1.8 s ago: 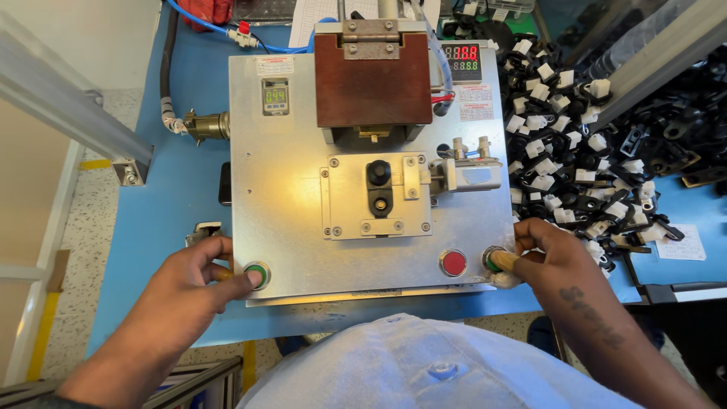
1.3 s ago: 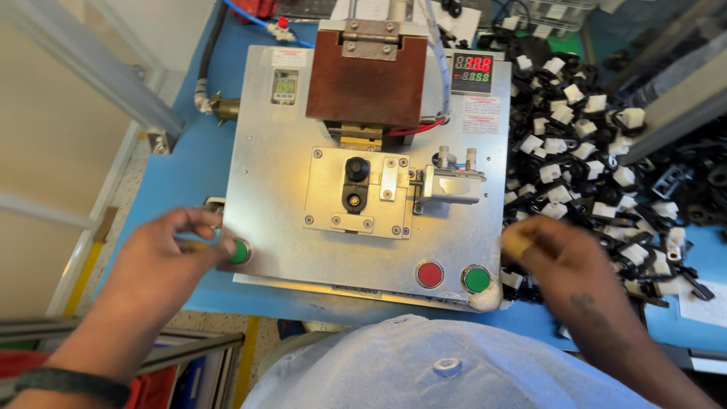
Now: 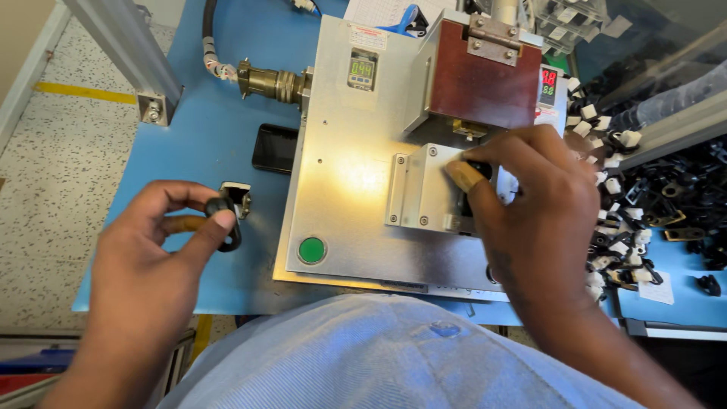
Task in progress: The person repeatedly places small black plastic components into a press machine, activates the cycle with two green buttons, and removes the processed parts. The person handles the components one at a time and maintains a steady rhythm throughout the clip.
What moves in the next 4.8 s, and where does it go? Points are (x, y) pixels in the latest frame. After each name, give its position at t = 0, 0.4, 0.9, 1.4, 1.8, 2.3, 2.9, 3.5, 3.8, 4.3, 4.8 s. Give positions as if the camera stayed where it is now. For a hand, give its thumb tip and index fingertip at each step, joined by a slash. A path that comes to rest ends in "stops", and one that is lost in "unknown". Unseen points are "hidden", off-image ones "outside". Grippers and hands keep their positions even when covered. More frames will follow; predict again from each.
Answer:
black plastic switch with white connector: (224, 222) (261, 272) (264, 251) (265, 254) (245, 272) (264, 244) (273, 233) (271, 236) (272, 238) (278, 233) (284, 234)
black plastic switch with white connector: (477, 182) (466, 188) (459, 190) (459, 190) (471, 181) (473, 192) (466, 190) (469, 190) (472, 189) (473, 188) (480, 192)
left hand: (232, 218)/(219, 204) (284, 239)/(286, 233) (317, 255)/(305, 242) (307, 262)/(307, 244) (261, 245)/(260, 241) (298, 227)/(302, 243) (323, 251)/(317, 233) (324, 250)/(309, 249) (325, 249)/(310, 249) (329, 248)/(320, 237) (327, 254)/(321, 238)
right hand: (463, 172)/(477, 154) (485, 184)/(498, 162) (550, 286)/(546, 275) (577, 253)/(593, 230) (474, 211)/(484, 194) (497, 197)/(492, 186) (511, 209)/(505, 183) (540, 249)/(563, 218) (475, 210)/(489, 190) (485, 186)/(490, 182) (563, 244)/(582, 230)

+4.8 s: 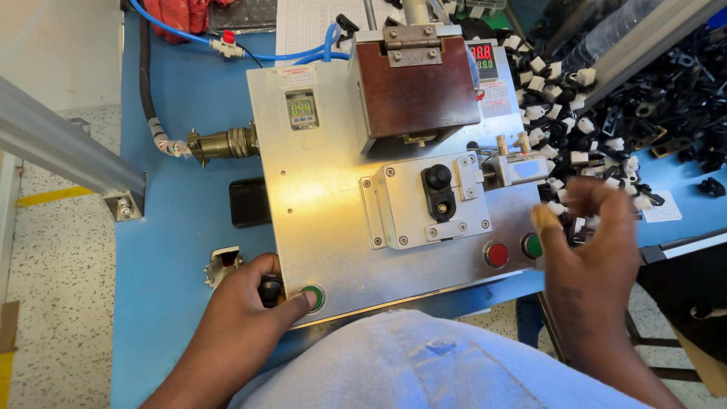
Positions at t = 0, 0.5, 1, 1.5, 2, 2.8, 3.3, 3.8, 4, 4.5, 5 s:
black plastic switch with white connector: (270, 290) (261, 299) (312, 255) (426, 185) (190, 306) (245, 297) (239, 312) (222, 316) (229, 306) (249, 296) (249, 300)
black plastic switch with white connector: (438, 192) (438, 192) (438, 192) (446, 198) (234, 282) (259, 290) (260, 300) (247, 296) (254, 293) (271, 290) (269, 290)
black plastic switch with white connector: hidden hidden (526, 106) (530, 135) (438, 190) (419, 198) (419, 198) (429, 197) stops
left hand: (315, 299)/(307, 282) (310, 298)/(294, 291) (355, 247)/(330, 234) (462, 184)/(445, 173) (231, 279)/(227, 271) (306, 304)/(279, 285) (287, 296)/(276, 285) (270, 289)/(263, 290) (273, 285)/(274, 290) (309, 305)/(293, 289) (314, 295)/(292, 290)
right hand: (533, 218)/(547, 199) (520, 253)/(515, 245) (532, 117)/(528, 100) (574, 140)/(572, 115) (423, 194)/(415, 175) (526, 254)/(520, 237) (531, 206)/(542, 175) (444, 204)/(435, 193) (450, 207)/(437, 187) (449, 213)/(433, 185) (528, 259)/(522, 243)

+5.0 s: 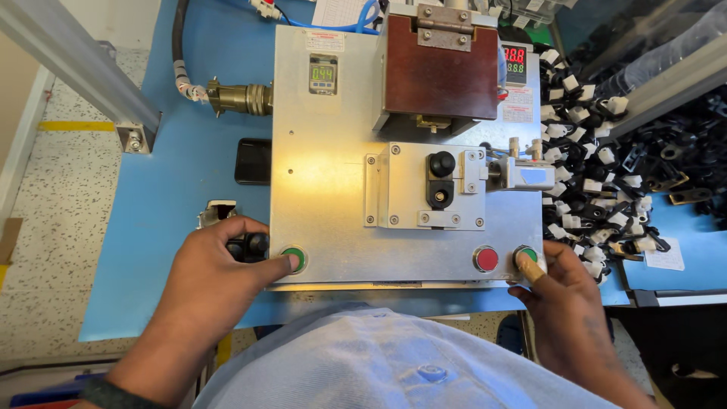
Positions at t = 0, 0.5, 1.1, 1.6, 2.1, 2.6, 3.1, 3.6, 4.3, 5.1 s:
black plastic switch with white connector: (235, 248) (232, 251) (240, 248) (233, 256) (262, 249) (399, 164) (137, 189) (213, 244) hidden hidden
black plastic switch with white connector: (258, 244) (251, 250) (253, 246) (243, 249) (262, 228) (406, 162) (170, 176) (233, 236) (232, 243) hidden
black plastic switch with white connector: (440, 178) (440, 178) (440, 178) (440, 178) (440, 178) (435, 166) (213, 177) (256, 237) (257, 242) hidden
black plastic switch with white connector: hidden hidden hidden hidden (523, 223) (575, 163) (438, 173) (437, 178) (437, 178) (426, 176)
left hand: (300, 256)/(280, 248) (296, 260)/(281, 254) (300, 255)/(284, 253) (290, 260)/(277, 253) (325, 225)/(309, 222) (457, 180)/(438, 142) (218, 176)/(206, 166) (287, 245)/(272, 234) (298, 263)/(271, 245) outside
right hand: (527, 266)/(524, 249) (519, 252)/(513, 249) (527, 253)/(514, 247) (522, 255)/(512, 246) (521, 229)/(520, 209) (608, 166)/(615, 140) (415, 158)/(437, 149) (473, 163)/(489, 148) (524, 257)/(522, 249) (423, 209)/(426, 181)

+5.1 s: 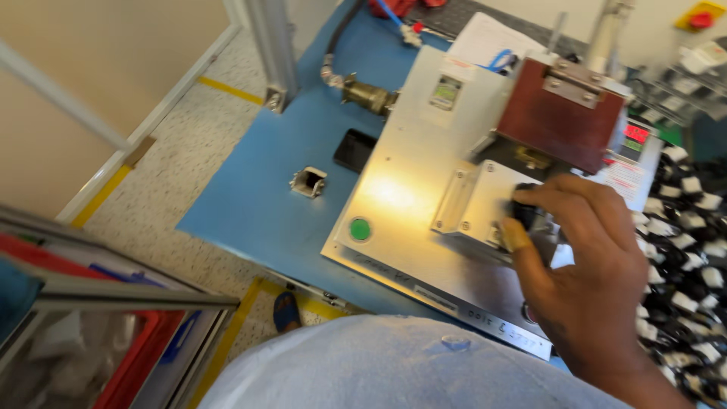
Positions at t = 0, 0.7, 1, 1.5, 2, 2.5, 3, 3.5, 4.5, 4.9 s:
black plastic switch with white connector: (524, 208) (528, 209) (528, 219) (530, 215) (530, 215) (530, 215) (530, 215) (538, 227) (328, 212) (329, 213)
black plastic switch with white connector: hidden hidden hidden hidden hidden hidden (583, 316) (666, 236) (520, 213) (520, 213)
left hand: (94, 196)/(67, 182) (114, 178)/(93, 160) (264, 189)/(265, 166) (367, 232)/(362, 218) (366, 228)/(361, 216) (369, 237)/(356, 224) (486, 220)/(484, 181) (560, 229)/(557, 208) (357, 224)/(354, 219) (371, 232)/(361, 226)
right hand: (514, 230)/(531, 204) (550, 212)/(547, 210) (546, 206)/(542, 203) (552, 337)/(576, 318) (562, 335)/(591, 325) (574, 344)/(571, 339) (594, 317)/(590, 305) (695, 252)/(679, 229) (575, 247)/(608, 217) (577, 351)/(574, 331)

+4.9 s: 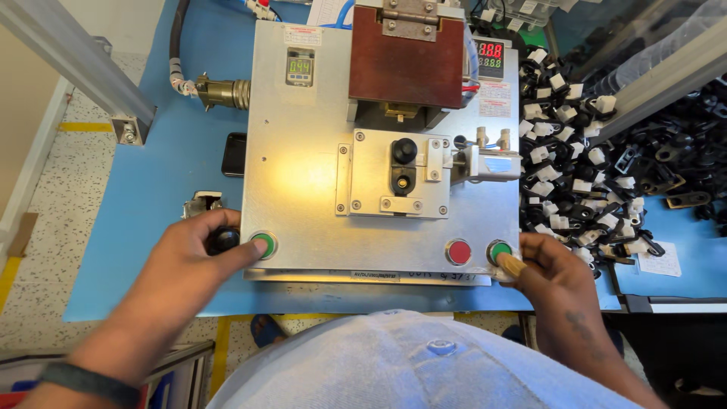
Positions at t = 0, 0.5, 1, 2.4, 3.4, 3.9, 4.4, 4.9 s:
black plastic switch with white connector: (224, 240) (221, 239) (213, 245) (225, 237) (280, 175) (381, 142) (166, 205) (209, 235)
black plastic switch with white connector: (403, 166) (403, 166) (397, 154) (402, 163) (402, 163) (406, 163) (209, 202) (229, 233)
black plastic switch with white connector: hidden hidden hidden hidden (573, 209) (515, 144) (393, 164) (393, 162)
left hand: (273, 241)/(264, 237) (267, 247)/(262, 237) (245, 239)/(241, 230) (273, 241)/(264, 235) (334, 178)/(318, 160) (413, 156)/(403, 133) (201, 189)/(198, 187) (266, 241)/(256, 239)
right hand: (507, 264)/(502, 245) (503, 225)/(524, 204) (383, 170)/(382, 160) (503, 257)/(501, 251) (572, 215)/(571, 196) (530, 146)/(523, 119) (381, 158)/(391, 142) (455, 190)/(483, 146)

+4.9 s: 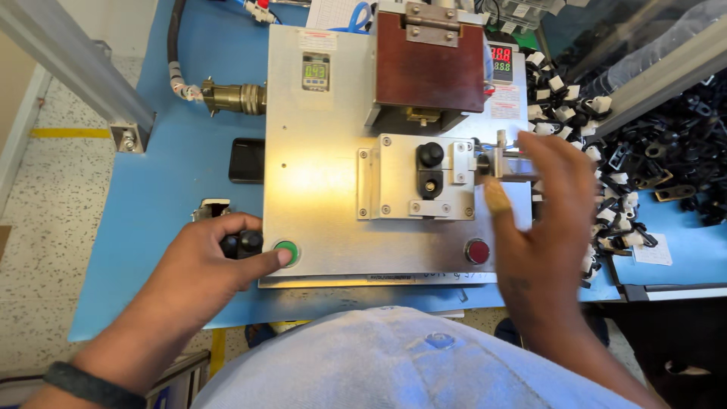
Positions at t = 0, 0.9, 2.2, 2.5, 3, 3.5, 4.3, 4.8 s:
black plastic switch with white connector: (231, 245) (185, 237) (230, 157) (193, 226) (232, 246) (232, 248) (230, 240) (217, 251)
black plastic switch with white connector: (250, 242) (207, 257) hidden (213, 225) (247, 244) (248, 245) (249, 241) (231, 244)
left hand: (293, 250)/(279, 247) (237, 224)/(236, 230) (248, 181)/(234, 170) (247, 225)/(243, 226) (297, 250)/(277, 246) (295, 251)/(281, 246) (293, 250)/(282, 249) (286, 238)/(269, 242)
right hand: (488, 195)/(518, 153) (492, 192)/(504, 156) (439, 170)/(428, 147) (532, 214)/(549, 186) (513, 248)/(517, 245) (514, 253)/(514, 241) (515, 251)/(508, 245) (532, 211)/(523, 210)

